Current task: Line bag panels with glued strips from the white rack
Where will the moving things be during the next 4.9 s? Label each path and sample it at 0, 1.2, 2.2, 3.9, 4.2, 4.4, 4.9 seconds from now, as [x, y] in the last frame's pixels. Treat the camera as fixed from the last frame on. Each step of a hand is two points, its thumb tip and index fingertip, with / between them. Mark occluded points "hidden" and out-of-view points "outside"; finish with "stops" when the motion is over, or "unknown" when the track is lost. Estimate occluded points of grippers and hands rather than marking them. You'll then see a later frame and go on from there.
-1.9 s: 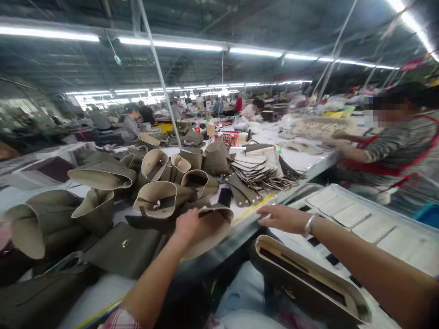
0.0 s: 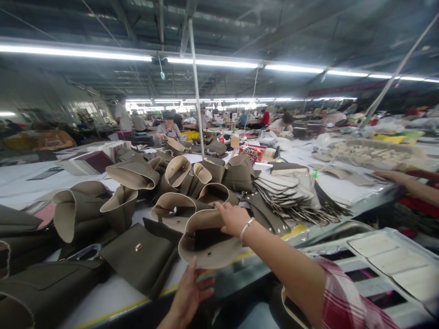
olive bag shell with beige lining: [211, 239] [210, 232] [213, 230] [210, 229] stops
olive bag shell with beige lining: [141, 254] [142, 259] [139, 257] [122, 274] [122, 280] [114, 290] hidden
olive handbag body with handle: [292, 313] hidden hidden hidden hidden hidden outside
left hand: [197, 257]/[203, 261] [127, 255]/[125, 260] [132, 230]/[132, 234] [139, 284]/[152, 249] [141, 263]/[141, 249] [199, 299]/[200, 288] [321, 317]/[304, 306]
right hand: [224, 228]/[217, 202] [192, 276]/[186, 260] [201, 279]/[196, 256] [214, 269]/[209, 252] [221, 288]/[216, 262] [248, 321]/[243, 289] outside

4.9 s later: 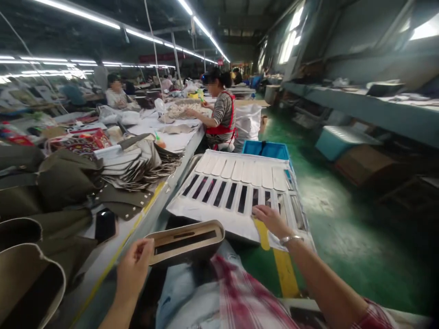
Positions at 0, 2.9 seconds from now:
olive handbag body with handle: [185, 243] [190, 233]
white slotted rack with strips: [237, 194] [246, 190]
yellow plastic scraper: [262, 234] [274, 204]
left hand: [150, 242]/[148, 244] [235, 241]/[236, 239]
right hand: [251, 208]/[249, 210] [270, 212]/[268, 213]

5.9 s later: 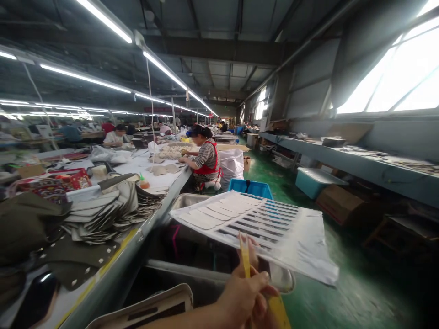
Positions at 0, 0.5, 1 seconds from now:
yellow plastic scraper: [247, 270] [184, 223] [188, 242]
left hand: [268, 266]/[260, 271] [189, 226]/[187, 229] [189, 251]/[188, 250]

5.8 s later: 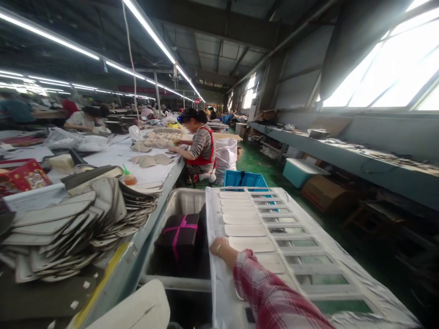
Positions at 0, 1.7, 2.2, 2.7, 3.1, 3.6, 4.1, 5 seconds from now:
white slotted rack with strips: hidden [245, 247] [249, 238] stops
yellow plastic scraper: hidden hidden hidden [151, 277] outside outside outside outside
dark bag insert with white oval base: hidden hidden hidden [210, 285] [208, 309] outside outside outside

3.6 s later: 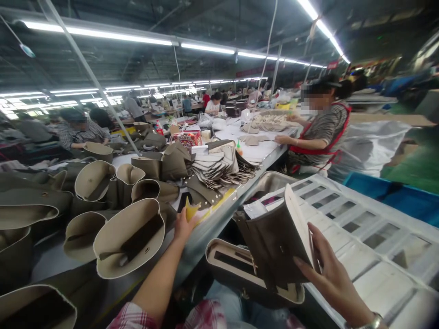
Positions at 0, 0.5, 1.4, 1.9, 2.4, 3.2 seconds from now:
olive handbag body with handle: [247, 272] [247, 272] [238, 281] [236, 276] [243, 266] [245, 268]
yellow plastic scraper: [190, 211] [187, 212] [183, 217] stops
dark bag insert with white oval base: [280, 238] [277, 243] [237, 262] [235, 264] [249, 267] [250, 268]
left hand: [194, 215]/[186, 207] [190, 221]/[187, 212] [213, 242]/[215, 233] [215, 249]/[216, 231] [249, 306]/[255, 270] [257, 292]/[282, 276]
right hand: [296, 254]/[309, 224] [287, 258]/[298, 226] [259, 284]/[248, 250] [254, 291]/[244, 253] [279, 264]/[274, 246] [309, 296]/[286, 271]

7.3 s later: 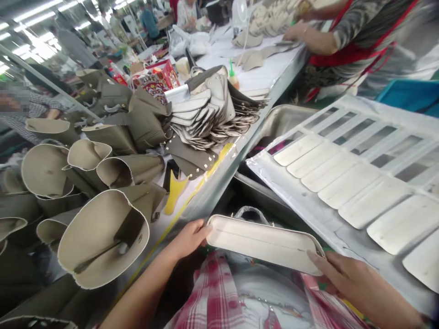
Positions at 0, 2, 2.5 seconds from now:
olive handbag body with handle: [264, 239] [253, 236] [251, 240]
dark bag insert with white oval base: [264, 245] [255, 242] [248, 246]
right hand: [335, 272]/[307, 256] [322, 254]/[326, 275] [330, 254]/[324, 275]

